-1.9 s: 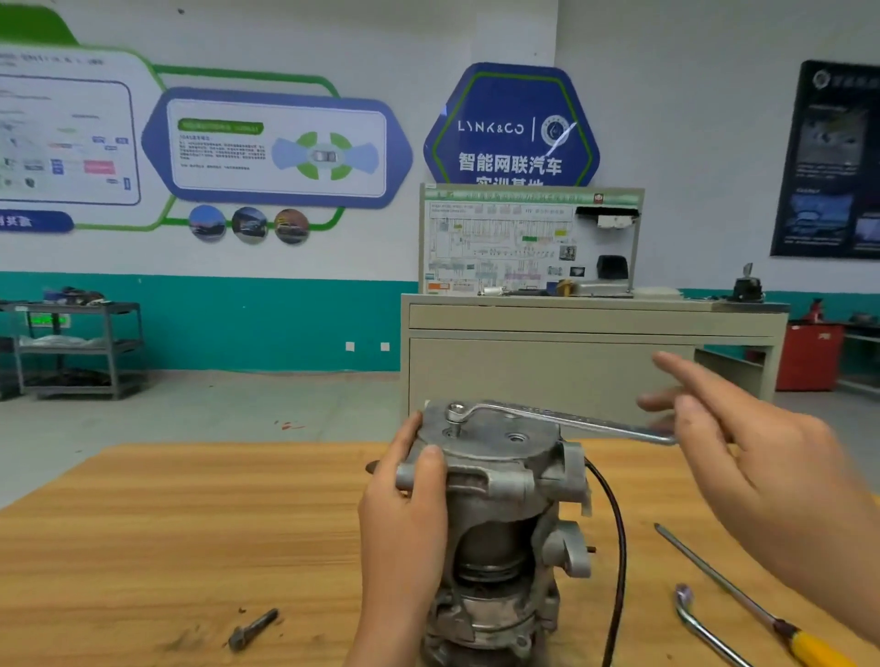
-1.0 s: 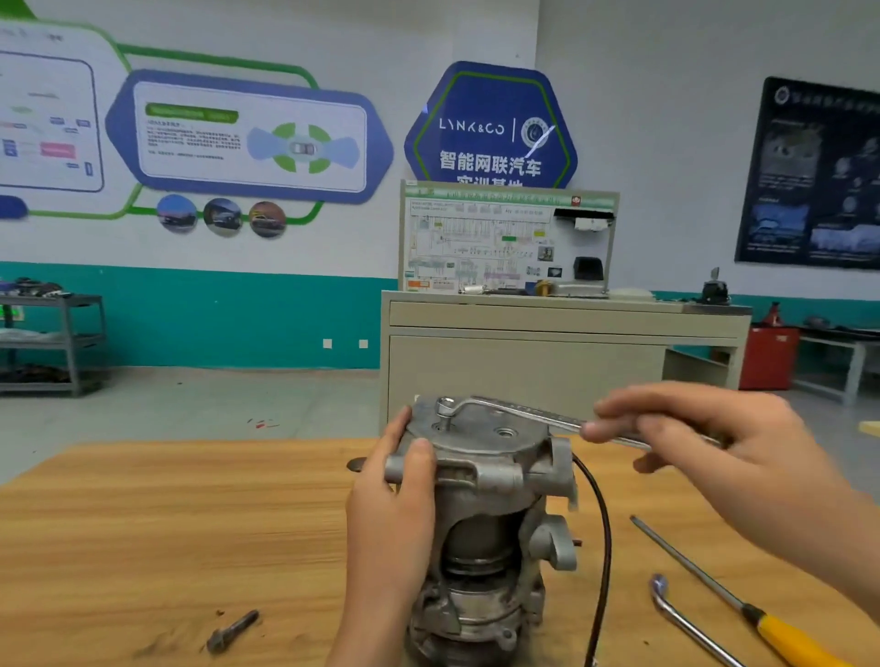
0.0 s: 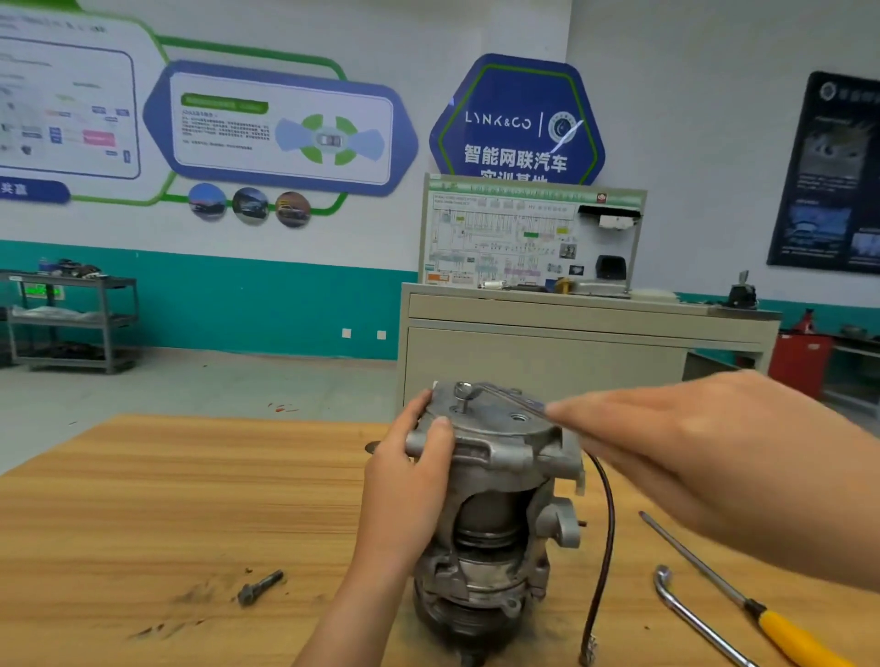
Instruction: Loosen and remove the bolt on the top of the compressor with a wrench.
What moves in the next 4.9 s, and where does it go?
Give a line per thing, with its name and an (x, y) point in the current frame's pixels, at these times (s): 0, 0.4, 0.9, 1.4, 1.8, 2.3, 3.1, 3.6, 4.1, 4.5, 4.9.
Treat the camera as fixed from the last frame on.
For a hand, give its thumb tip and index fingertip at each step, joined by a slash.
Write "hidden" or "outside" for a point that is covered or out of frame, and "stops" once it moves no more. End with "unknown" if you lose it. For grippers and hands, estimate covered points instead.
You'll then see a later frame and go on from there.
silver offset ring wrench: (543, 411) (582, 361) (621, 374) (623, 406) (612, 397) (624, 396) (605, 384) (597, 379) (603, 380) (609, 380) (505, 382)
grey metal compressor: (488, 512) (489, 517) (488, 517) (488, 517) (488, 517) (488, 511) (481, 507) (486, 504) (476, 512) (484, 493) (483, 490)
steel flange bolt: (462, 400) (464, 392) (332, 309) (333, 366) (335, 428) (339, 540) stops
left hand: (439, 414)/(437, 378) (472, 397)/(457, 357) (338, 319)/(348, 295) (293, 583)/(296, 580) (335, 506)/(340, 498) (456, 415)/(435, 381) (418, 411)/(433, 406) (424, 416)/(433, 384) (383, 352)/(353, 349) (428, 415)/(435, 388) (430, 418)/(437, 384)
right hand: (563, 448)/(514, 445) (585, 373)/(595, 372) (630, 392)/(628, 400) (619, 403)/(599, 390) (620, 381)/(581, 371) (614, 404)/(621, 399) (323, 367)/(339, 343) (631, 346)/(627, 360) (287, 397)/(304, 341) (666, 333)/(659, 327) (400, 342)/(431, 294)

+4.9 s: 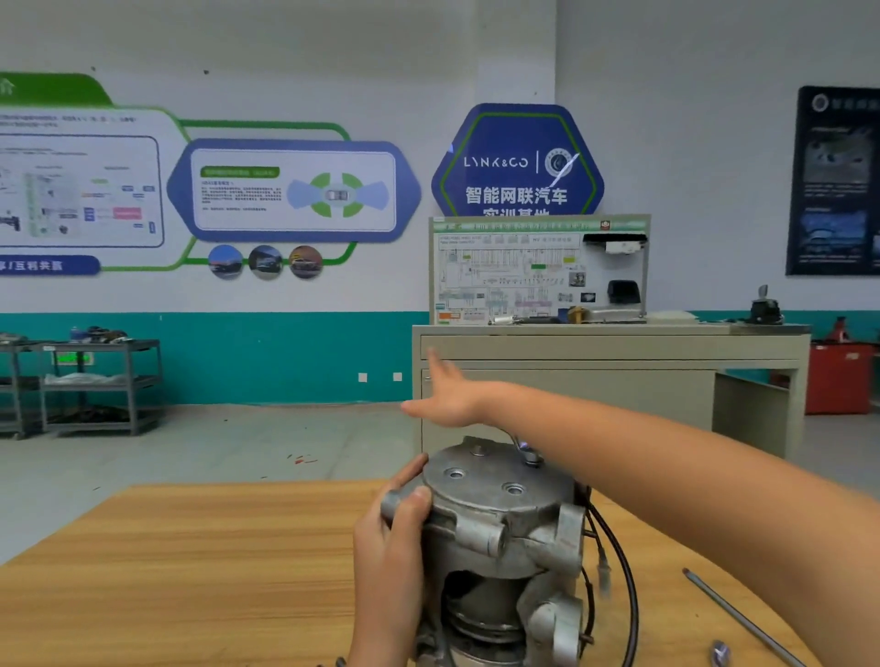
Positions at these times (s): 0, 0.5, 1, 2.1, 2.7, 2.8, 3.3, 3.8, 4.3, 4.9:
silver offset ring wrench: (514, 437) (628, 471) (503, 426) (343, 408) (573, 408) (535, 407) (574, 488) (521, 407) (630, 450) (342, 410)
grey metal compressor: (495, 571) (496, 589) (499, 580) (510, 612) (507, 600) stops
steel flange bolt: (531, 458) (530, 464) (536, 456) hidden (525, 447) (524, 446) (520, 476) (523, 445) (528, 460) (526, 449)
left hand: (428, 494)/(436, 452) (422, 484)/(433, 450) (436, 490)/(437, 460) (457, 495)/(460, 489) (451, 501)/(464, 483) (451, 499)/(463, 477) (455, 505)/(466, 488) (455, 505)/(467, 486) (462, 496)/(464, 481) (456, 495)/(458, 486)
right hand: (399, 402)/(430, 347) (724, 408)/(675, 435) (445, 398)/(438, 401) (311, 436)/(326, 403) (588, 378)/(606, 405) (529, 382)/(544, 400) (616, 462)/(560, 515) (483, 384)/(504, 387) (645, 384)/(625, 412) (318, 441)/(325, 424)

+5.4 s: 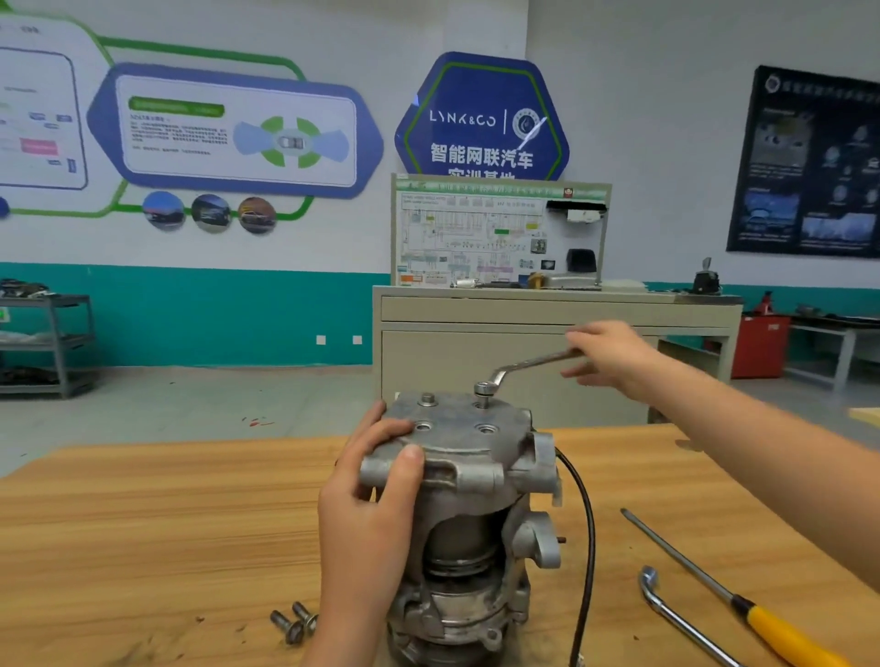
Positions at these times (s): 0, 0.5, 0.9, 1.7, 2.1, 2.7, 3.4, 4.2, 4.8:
silver offset ring wrench: (542, 360) (560, 368) (576, 375) (584, 412) (528, 362) (302, 380) (593, 369) (637, 325) (599, 376)
steel flange bolt: (484, 395) (485, 395) (486, 396) (510, 397) (483, 395) (487, 392) (495, 389) (260, 462) hidden
left hand: (410, 446)/(424, 434) (400, 453)/(407, 441) (407, 444)/(417, 417) (410, 444)/(422, 417) (401, 443)/(416, 425) (400, 447)/(392, 420) (495, 398)/(475, 368) (274, 466)/(278, 453) (336, 607)/(298, 589)
right hand: (569, 339)/(560, 341) (316, 423)/(303, 469) (619, 355)/(611, 365) (603, 403)/(569, 395) (542, 339)/(551, 353) (329, 375)/(318, 365) (644, 344)/(638, 348) (684, 335)/(685, 331) (638, 392)/(637, 383)

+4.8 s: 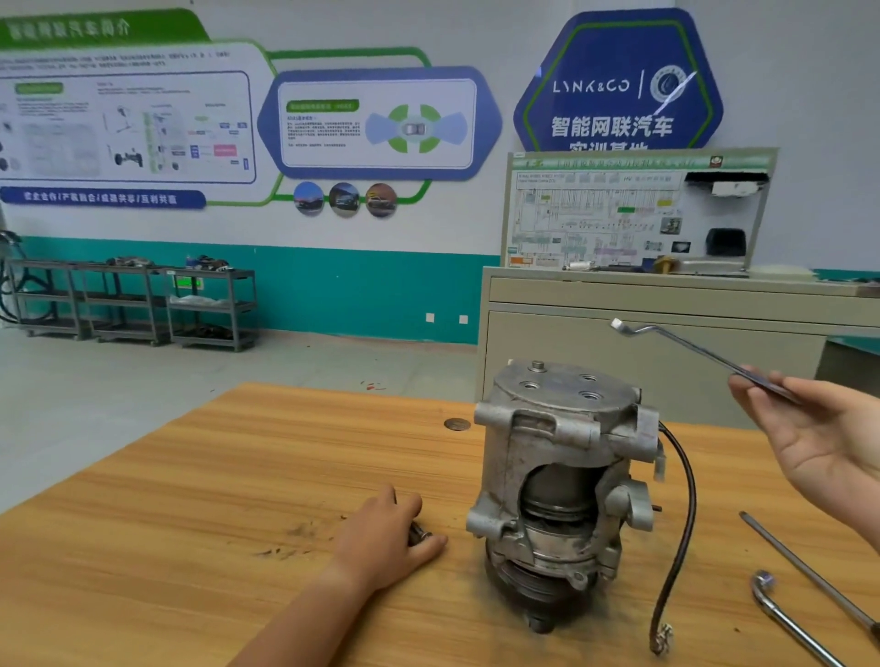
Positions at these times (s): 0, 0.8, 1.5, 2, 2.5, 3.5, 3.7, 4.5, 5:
silver offset ring wrench: (722, 360) (640, 354) (645, 352) (647, 357) (643, 358) (632, 339) (645, 363) (545, 342) (652, 368)
left hand: (446, 532)/(416, 513) (404, 490)/(396, 462) (442, 404)/(435, 389) (409, 480)/(412, 483) (358, 508)/(369, 499) (520, 396)/(530, 357) (512, 398)/(531, 361) (512, 397)/(519, 361) (512, 396)/(521, 358)
right hand: (769, 381)/(768, 370) (686, 346)/(685, 342) (694, 336)/(689, 329) (691, 346)/(687, 340) (692, 348)/(683, 351) (681, 316)/(669, 320) (695, 351)/(682, 355) (510, 322)/(522, 323) (754, 338)/(711, 349)

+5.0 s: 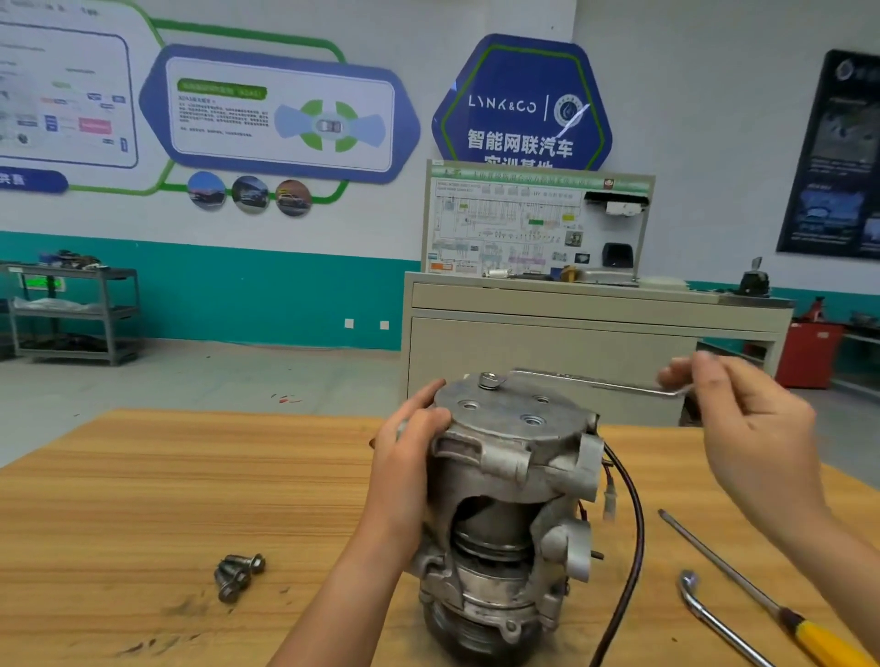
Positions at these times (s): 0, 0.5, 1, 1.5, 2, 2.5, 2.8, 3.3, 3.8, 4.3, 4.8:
silver offset ring wrench: (598, 382) (466, 355) (586, 392) (470, 348) (600, 414) (451, 352) (362, 408) (495, 346) (561, 414) (481, 343) (517, 416)
grey metal compressor: (498, 516) (499, 508) (507, 514) (514, 519) (512, 522) (510, 513) (516, 529) (513, 517) (519, 520) (511, 510) (520, 539)
steel flange bolt: (490, 382) (479, 387) (487, 380) (456, 388) (477, 385) (461, 388) (462, 388) (464, 386) (474, 383) (464, 388) (464, 387)
left hand: (455, 422)/(458, 374) (457, 421)/(455, 375) (467, 428)/(447, 373) (507, 436)/(429, 372) (501, 414)/(432, 376) (497, 421)/(428, 371) (484, 426)/(475, 398) (499, 419)/(434, 373) (493, 425)/(469, 402) (495, 425)/(440, 372) (485, 415)/(472, 387)
right hand: (698, 350)/(654, 361) (382, 335)/(411, 314) (615, 387)/(577, 372) (456, 321)/(476, 310) (511, 404)/(471, 404) (418, 332)/(436, 328) (270, 452)/(302, 443) (506, 322)/(516, 338) (470, 412)/(447, 446) (463, 326)/(478, 334) (412, 413)/(396, 377)

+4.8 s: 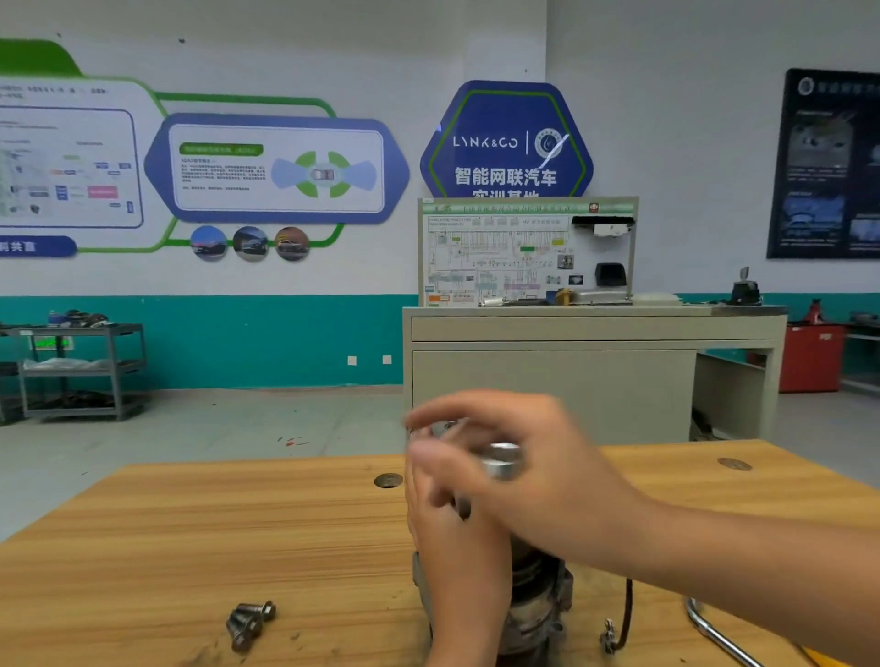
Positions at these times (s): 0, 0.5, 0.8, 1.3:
silver offset ring wrench: (484, 451) (492, 378) (371, 371) (513, 433)
grey metal compressor: (517, 567) (504, 536) (500, 543) (505, 544)
left hand: (473, 449)/(460, 423) (486, 459)/(431, 412) (489, 449)/(439, 406) (492, 437)/(444, 412)
right hand: (391, 456)/(380, 423) (490, 353)/(515, 368) (377, 406)/(378, 381) (460, 448)/(447, 435)

